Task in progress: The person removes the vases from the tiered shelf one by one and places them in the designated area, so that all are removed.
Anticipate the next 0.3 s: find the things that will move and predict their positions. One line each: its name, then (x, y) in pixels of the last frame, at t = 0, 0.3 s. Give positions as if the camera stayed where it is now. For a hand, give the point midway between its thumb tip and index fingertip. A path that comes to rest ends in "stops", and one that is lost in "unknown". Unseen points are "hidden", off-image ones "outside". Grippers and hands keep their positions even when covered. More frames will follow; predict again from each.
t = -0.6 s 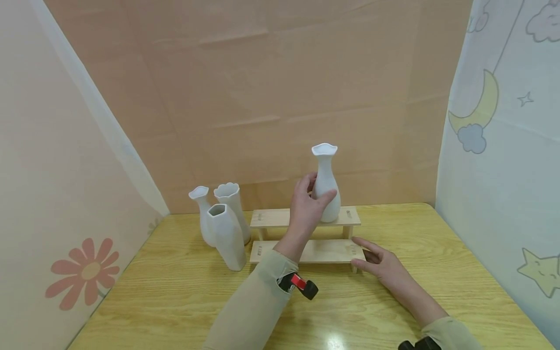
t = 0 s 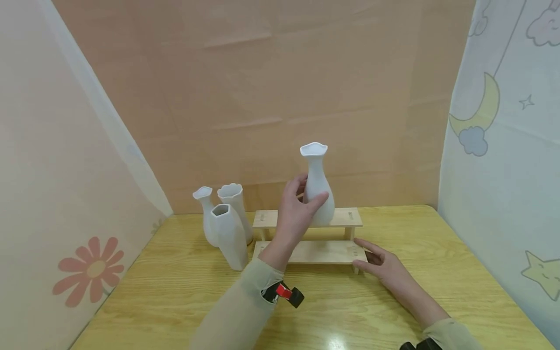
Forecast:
white vase with narrow neck and flared rim: (318, 189) (306, 193)
left hand: (325, 185) (313, 190)

